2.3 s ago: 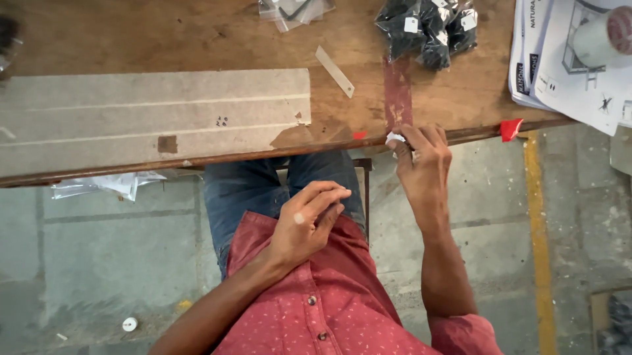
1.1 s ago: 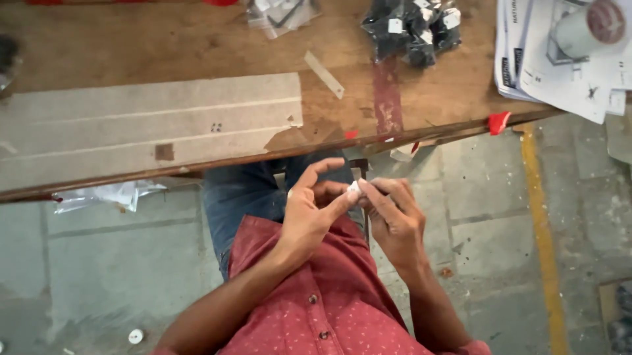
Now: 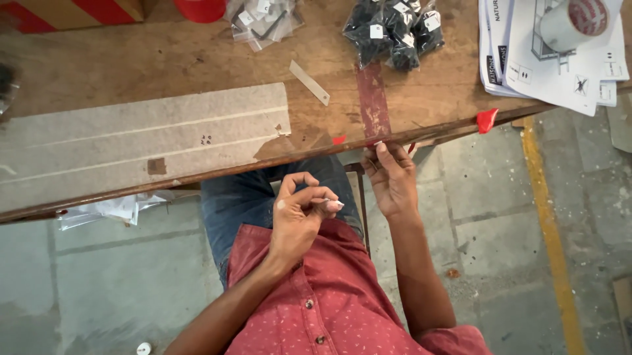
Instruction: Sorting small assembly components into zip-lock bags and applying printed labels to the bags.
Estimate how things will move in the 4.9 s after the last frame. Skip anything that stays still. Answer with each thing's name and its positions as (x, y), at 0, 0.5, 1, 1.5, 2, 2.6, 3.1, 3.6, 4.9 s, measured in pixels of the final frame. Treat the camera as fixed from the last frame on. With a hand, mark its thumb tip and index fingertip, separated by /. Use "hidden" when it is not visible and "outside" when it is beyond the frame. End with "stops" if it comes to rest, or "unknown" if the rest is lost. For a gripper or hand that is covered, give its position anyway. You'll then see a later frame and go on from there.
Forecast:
small white label: (338, 203) (339, 202) (339, 204) (338, 206) (337, 198) (348, 215) (335, 223) hidden hidden
left hand: (329, 203)/(332, 196) (333, 202)/(334, 198) (339, 205)/(337, 202) (338, 206)/(336, 203) (335, 197)/(334, 198) (337, 215)/(335, 216) (334, 216)/(327, 225) (343, 234)/(356, 227) (284, 165)/(290, 154)
right hand: (382, 146)/(382, 144) (383, 151)/(382, 143) (379, 143)/(376, 141) (377, 141)/(373, 142) (353, 197)/(350, 182) (347, 215)/(347, 219) (345, 224)/(344, 222) (383, 212)/(381, 206) (322, 175)/(314, 161)

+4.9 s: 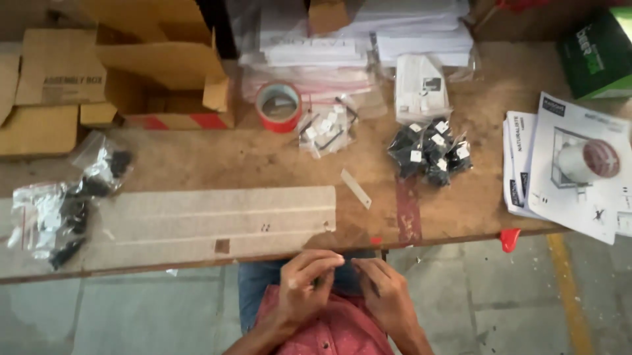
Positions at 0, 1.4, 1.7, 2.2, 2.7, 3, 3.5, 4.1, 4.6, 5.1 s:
small zip bag with hex key: hidden hidden hidden (279, 195) (264, 189) hidden hidden hidden hidden hidden
small zip bag with hex key: hidden hidden hidden (312, 129) (266, 199) (263, 198) (262, 200) hidden hidden hidden
small zip bag with hex key: hidden hidden hidden hidden hidden (314, 129) (288, 162) (265, 189) stops
small zip bag with hex key: hidden hidden hidden hidden hidden hidden hidden hidden (315, 135) (285, 167)
left hand: (332, 266)/(339, 260) (306, 229)/(312, 213) (297, 213)/(292, 197) (281, 200)/(285, 189) (260, 196)/(271, 188) (267, 199)/(273, 187) (261, 197)/(272, 187) (259, 199)/(268, 192) (265, 200)/(276, 196) (254, 200)/(273, 194)
right hand: (361, 273)/(356, 260) (306, 133)/(304, 110) (334, 117)/(327, 108) (314, 148)/(311, 133) (293, 229)/(274, 205) (310, 139)/(312, 120) (298, 189)/(290, 175) (335, 127)/(341, 117) (327, 132)/(333, 131) (299, 170)/(298, 166)

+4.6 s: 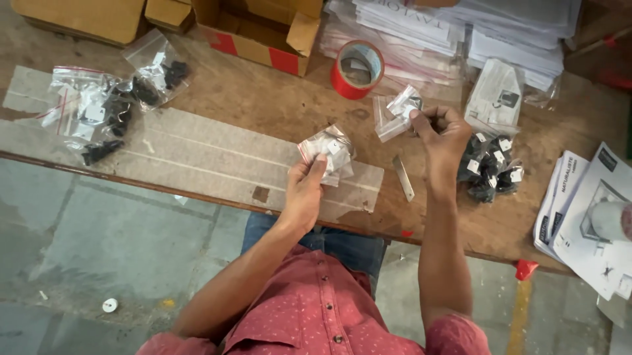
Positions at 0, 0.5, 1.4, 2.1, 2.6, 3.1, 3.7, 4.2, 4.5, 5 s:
small zip bag with hex key: hidden hidden hidden (305, 161) (256, 148) (244, 149) (239, 152) (242, 152) (253, 153) (270, 150)
small zip bag with hex key: hidden hidden hidden hidden (288, 167) (288, 167) (288, 167) (288, 167) (288, 167) (303, 161)
small zip bag with hex key: (400, 110) (364, 132) (322, 165) (316, 178) (312, 187) stops
small zip bag with hex key: hidden hidden (383, 124) (356, 144) (359, 151) (368, 151) (365, 153) (334, 180) stops
left hand: (323, 157)/(334, 157) (315, 154)/(334, 154) (320, 160)/(329, 159) (323, 170)/(318, 157) (261, 155)/(255, 139) (250, 160)/(239, 139) (249, 164)/(229, 137) (253, 164)/(232, 138) (257, 163)/(241, 139) (299, 175)/(281, 143)
right hand: (413, 112)/(419, 114) (378, 141)/(378, 136) (385, 133)/(393, 132) (370, 149)/(375, 146) (375, 157)/(381, 155) (385, 157)/(391, 156) (384, 162)/(390, 156) (376, 162)/(379, 162) (403, 136)/(422, 117) (415, 129)/(416, 127)

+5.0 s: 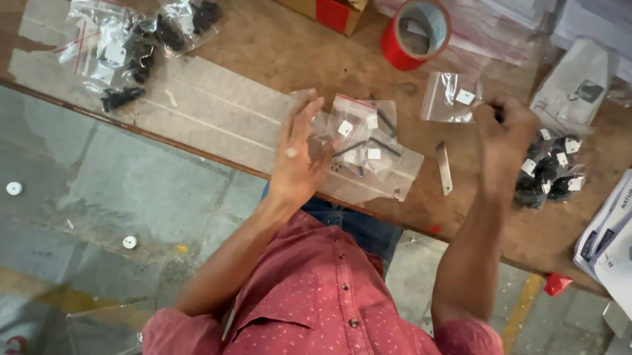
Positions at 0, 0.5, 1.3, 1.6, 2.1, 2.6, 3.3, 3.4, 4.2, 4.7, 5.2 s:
red tape roll: (416, 35) (416, 35) (421, 28) (562, 15) (457, 37) (440, 43) stops
open cardboard box with red tape: hidden hidden hidden hidden hidden outside outside outside (355, 111) (346, 84) (480, 95)
small zip bag with hex key: (454, 98) (365, 117) hidden hidden hidden hidden hidden hidden hidden hidden hidden
left hand: (336, 142)/(322, 103) (347, 175)/(308, 110) (384, 135)/(396, 93) (410, 107)/(425, 73) (412, 103)/(415, 36) (400, 97)/(398, 33) (404, 95)/(401, 25) (404, 95)/(400, 23) (334, 130)/(349, 115) (317, 128)/(305, 83) (437, 161)/(481, 53)
right hand: (476, 107)/(477, 104) (355, 168)/(360, 123) (404, 65)/(423, 42) (509, 56)/(530, 46) (438, 74)/(461, 53) (488, 21)/outside outside (518, 8)/outside (404, 208)/(446, 186) (362, 171)/(376, 112) (369, 154)/(372, 139)

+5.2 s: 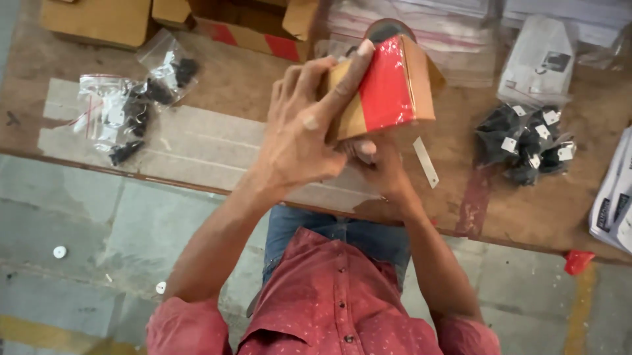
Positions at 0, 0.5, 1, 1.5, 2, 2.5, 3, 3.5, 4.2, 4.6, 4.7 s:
open cardboard box with red tape: (380, 89) (403, 99) (390, 67) (316, 64) (324, 78) (276, 80) (270, 94) (308, 113) (249, 90) (303, 101) (316, 90)
zip bag of dark screws: hidden hidden (361, 151) (359, 129) (346, 138) (332, 147) (362, 130) stops
zip bag of dark screws: hidden hidden hidden (314, 114) (303, 126) (296, 135) (294, 144) (320, 132) (368, 110) (366, 114) (365, 115)
left hand: (380, 154)/(369, 54) (390, 155)/(417, 78) (391, 134)/(369, 47) (279, 77)/(259, 23) (278, 79)/(274, 44) (234, 102)/(237, 94) (214, 133)/(220, 126) (252, 146)/(252, 77) (182, 116)/(208, 113) (238, 137)/(265, 111) (260, 138)/(285, 111)
right hand: (348, 161)/(345, 146) (350, 164)/(353, 154) (348, 156)/(377, 112) (356, 151)/(395, 104) (330, 154)/(312, 141) (351, 151)/(351, 147) (392, 126)/(398, 115) (308, 177)/(289, 169) (388, 136)/(366, 120) (322, 196)/(367, 118) (332, 190)/(380, 119)

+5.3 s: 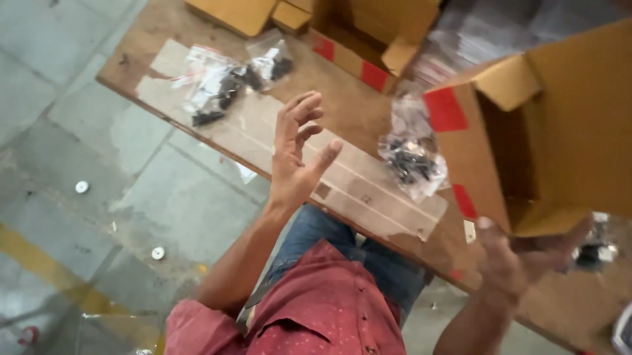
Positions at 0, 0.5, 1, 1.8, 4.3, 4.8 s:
open cardboard box with red tape: (523, 148) (590, 147) (604, 59) outside outside outside
left hand: (343, 147)/(314, 95) (350, 85)/(362, 49) (362, 140)/(373, 119) (367, 140)/(378, 122) unknown
right hand: (485, 222)/(578, 197) (540, 220)/outside (553, 117)/outside outside (580, 347)/(591, 346) unknown

